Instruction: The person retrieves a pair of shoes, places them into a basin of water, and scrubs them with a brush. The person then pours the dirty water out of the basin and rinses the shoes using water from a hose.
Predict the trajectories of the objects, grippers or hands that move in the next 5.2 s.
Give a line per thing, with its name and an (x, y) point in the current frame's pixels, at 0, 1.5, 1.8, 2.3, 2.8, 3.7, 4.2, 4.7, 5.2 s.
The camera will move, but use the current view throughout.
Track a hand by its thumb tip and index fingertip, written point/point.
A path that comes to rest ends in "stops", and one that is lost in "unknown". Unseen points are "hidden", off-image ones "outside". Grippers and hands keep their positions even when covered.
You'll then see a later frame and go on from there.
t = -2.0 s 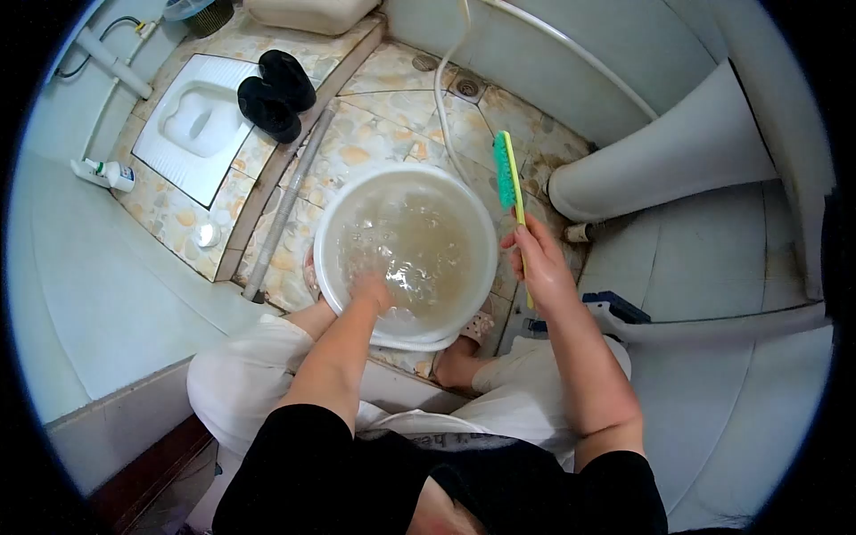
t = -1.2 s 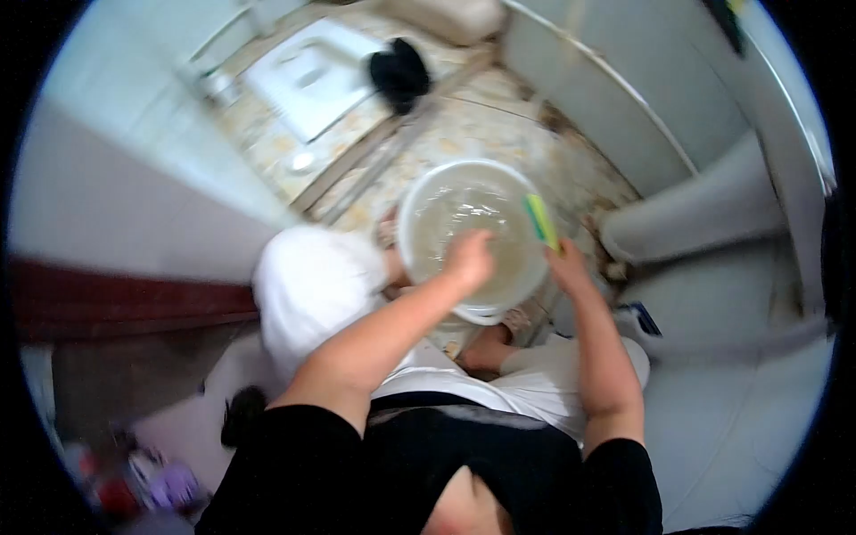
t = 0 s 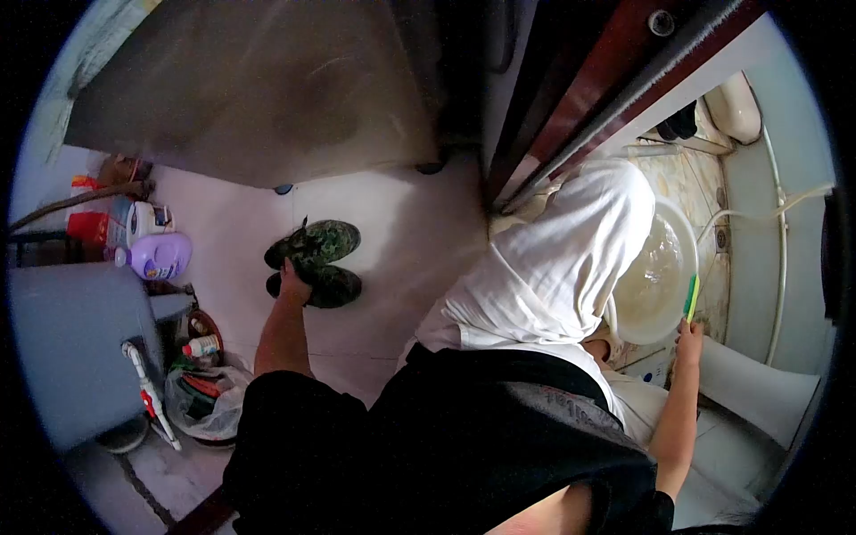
green and yellow scrub brush: (691, 301) (724, 290) (755, 317) (739, 354) (686, 285) (667, 271) (652, 284) (642, 255) (637, 239)
green camouflage shoe: (316, 243) (441, 73) (815, 240) (696, 263) (636, 246) (625, 253) (611, 269) stops
green camouflage shoe: (322, 285) (501, 526) (720, 362) (652, 293) (644, 267) stops
left hand: (308, 284)/(286, 253) (534, 480)/(469, 180) (798, 331)/(800, 291) (690, 281)/(687, 279) (640, 265)/(636, 243) (632, 247)/(625, 240) (618, 264)/(603, 270) (620, 264)/(609, 275) (616, 268)/(605, 278)
right hand: (683, 318)/(682, 325) (714, 309)/(703, 308) (738, 333)/(730, 327) (729, 357)/(722, 354) (675, 295)/(685, 291) (661, 282)/(664, 279) (647, 301)/(648, 293) (642, 275)/(642, 267) (638, 251)/(635, 247)

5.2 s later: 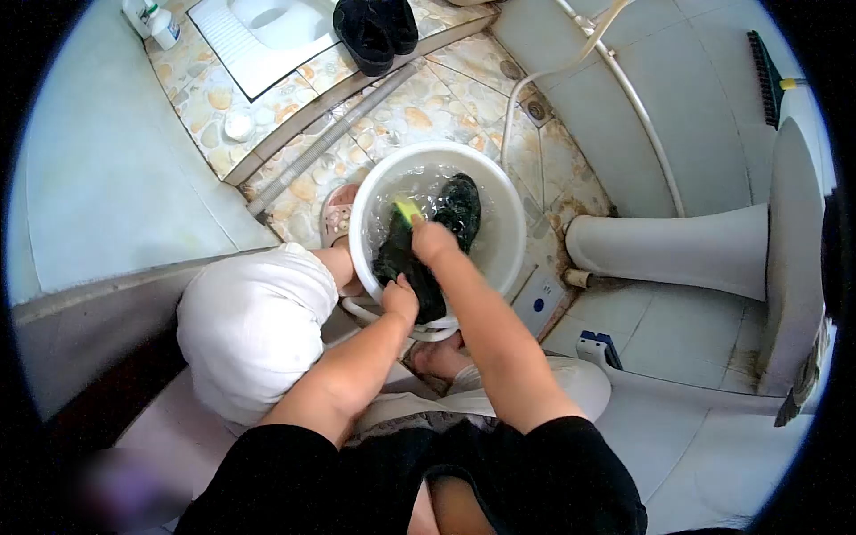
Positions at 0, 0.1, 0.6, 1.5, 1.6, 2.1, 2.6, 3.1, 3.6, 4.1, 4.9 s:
green and yellow scrub brush: (411, 215) (430, 194) (417, 264) (413, 247) (428, 271) (445, 229) (442, 239) (452, 225) (420, 236) (432, 218) (411, 198)
green camouflage shoe: (407, 266) (406, 265) (405, 250) (399, 248) (404, 246) (411, 244) (409, 244) (407, 249) (408, 258) (410, 252) (410, 247)
left hand: (401, 274)/(401, 285) (400, 273)/(400, 287) (403, 267)/(406, 281) (396, 258)/(402, 271) (401, 260)/(406, 273) (415, 254)/(413, 254) (406, 237)/(405, 243) (399, 241)/(394, 247) (394, 248)/(397, 260) (407, 243)/(401, 246) (419, 252)/(411, 247)
right hand: (419, 229)/(417, 222) (436, 206)/(436, 206) (433, 285)/(426, 271) (430, 266)/(424, 252) (444, 292)/(438, 278) (438, 243)/(442, 245) (431, 256)/(432, 254) (449, 243)/(467, 222) (434, 262)/(433, 243) (439, 234)/(439, 219) (420, 216)/(418, 201)

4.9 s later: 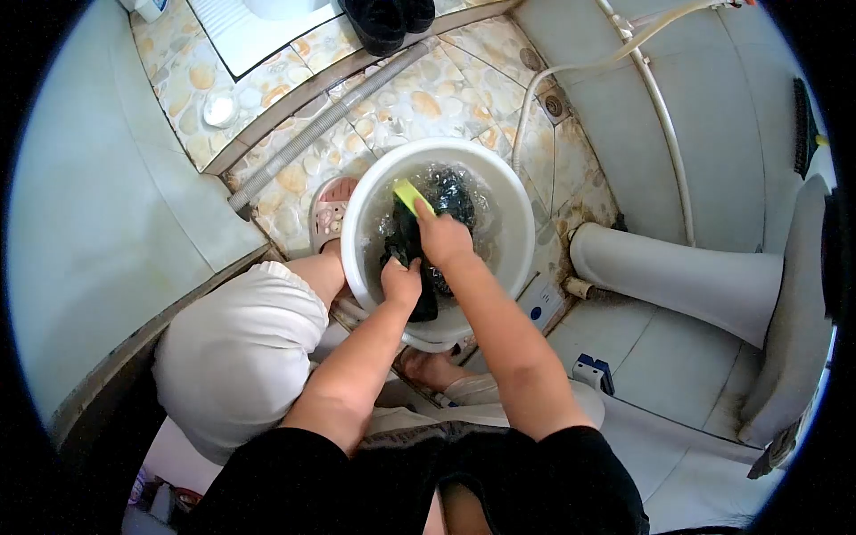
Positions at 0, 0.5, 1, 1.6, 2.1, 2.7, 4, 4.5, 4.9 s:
green and yellow scrub brush: (413, 201) (419, 206) (479, 246) (514, 295) (446, 261) (425, 248) (409, 233) (420, 275) (415, 243)
green camouflage shoe: (408, 254) (412, 256) (419, 247) (432, 266) (427, 260) (392, 238) (380, 227) stops
left hand: (418, 260)/(410, 253) (426, 264)/(417, 265) (423, 260)/(417, 270) (410, 239)/(431, 238) (407, 235)/(423, 235) (396, 236)/(409, 231) (374, 227)/(376, 230) (400, 230)/(385, 242) (391, 225)/(393, 238)
right hand: (422, 222)/(421, 204) (432, 235)/(429, 214) (484, 272)/(486, 251) (512, 331)/(519, 305) (443, 305)/(455, 273) (426, 285)/(435, 254) (412, 270)/(417, 243) (426, 296)/(425, 283) (417, 270)/(422, 246)

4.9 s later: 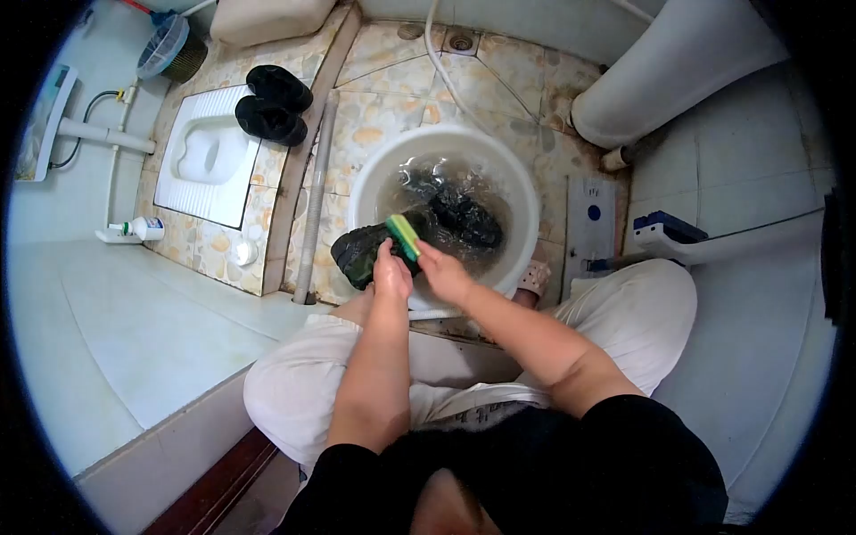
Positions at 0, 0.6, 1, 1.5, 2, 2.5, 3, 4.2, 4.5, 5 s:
green and yellow scrub brush: (405, 238) (479, 206) (483, 194) (443, 218) (494, 177) (493, 156) (438, 170) (482, 234) (445, 201) (407, 227)
green camouflage shoe: (379, 247) (406, 244) (422, 261) (414, 251) (428, 248) (443, 224) (431, 220) (448, 227) (434, 242) (434, 229)
left hand: (384, 239)/(392, 246) (372, 237)/(395, 261) (409, 233)/(436, 223) (403, 236)/(427, 218) (411, 234)/(437, 215) (421, 232)/(445, 217) (419, 221)/(431, 204) (425, 234)/(440, 224) (424, 241)/(438, 235) (416, 257)/(415, 260)
right hand: (421, 256)/(415, 236) (487, 221)/(489, 203) (487, 213)/(488, 195) (461, 255)/(455, 225) (502, 197)/(504, 173) (483, 184)/(493, 156) (462, 206)/(449, 174) (475, 203)/(454, 212) (428, 253)/(443, 205) (441, 248)/(426, 209)

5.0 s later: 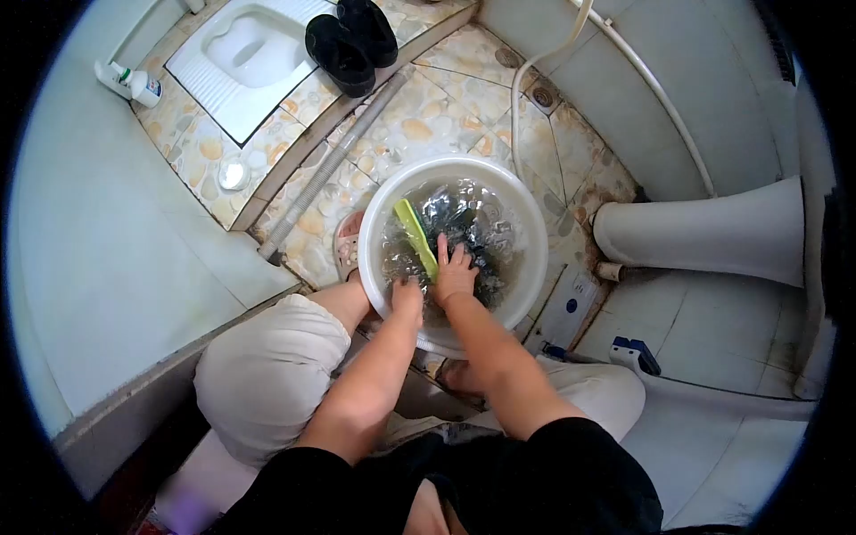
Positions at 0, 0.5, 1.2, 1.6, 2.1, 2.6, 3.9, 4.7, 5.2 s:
green and yellow scrub brush: (417, 241) (488, 225) (524, 246) (512, 252) (481, 269) (488, 266) (571, 208) (544, 308) (475, 246)
green camouflage shoe: (441, 257) (461, 271) (457, 270) (458, 256) (450, 260) (443, 273) (545, 310) (520, 281) (426, 263)
left hand: (413, 275)/(406, 275) (429, 255)/(458, 263) (443, 268)/(433, 264) (434, 265)/(430, 257) (451, 254)/(463, 252) (466, 258)/(477, 255) (519, 293)/(549, 303) (484, 280)/(493, 248) (416, 264)/(412, 261)
right hand: (438, 277)/(446, 235) (458, 292)/(491, 232) (506, 295)/(526, 276) (508, 301)/(520, 282) (492, 322)/(494, 290) (495, 321)/(496, 292) (552, 371)/(539, 289) (553, 255)/(527, 246) (452, 288)/(479, 275)

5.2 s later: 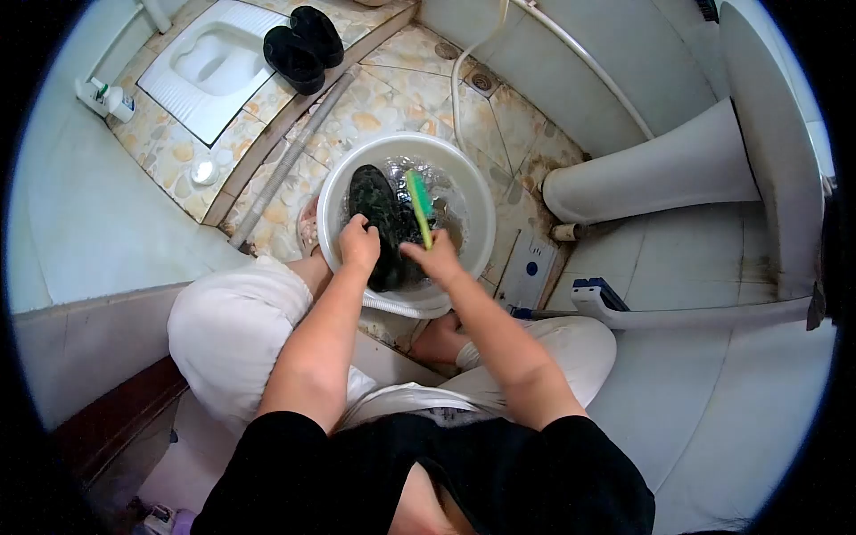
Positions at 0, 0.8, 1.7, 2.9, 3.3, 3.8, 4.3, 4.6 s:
green and yellow scrub brush: (421, 207) (369, 236) (435, 250) (435, 200) (448, 217) (463, 237) (476, 255) (514, 267)
green camouflage shoe: (379, 227) (378, 223) (390, 226) (390, 173) (422, 190) (423, 198) (490, 165) (544, 179)
left hand: (370, 229)/(366, 227) (363, 257)/(356, 253) (399, 217)/(393, 217) (349, 171)/(402, 167) (390, 184)/(427, 186) (403, 192)/(418, 185) (461, 209)/(454, 141) (483, 229)/(517, 154)
right hand: (404, 247)/(430, 236) (398, 261)/(399, 253) (461, 270)/(465, 272) (438, 204)/(436, 180) (450, 181)/(455, 190) (447, 192)/(452, 180) (487, 247)/(464, 245) (530, 257)/(501, 260)

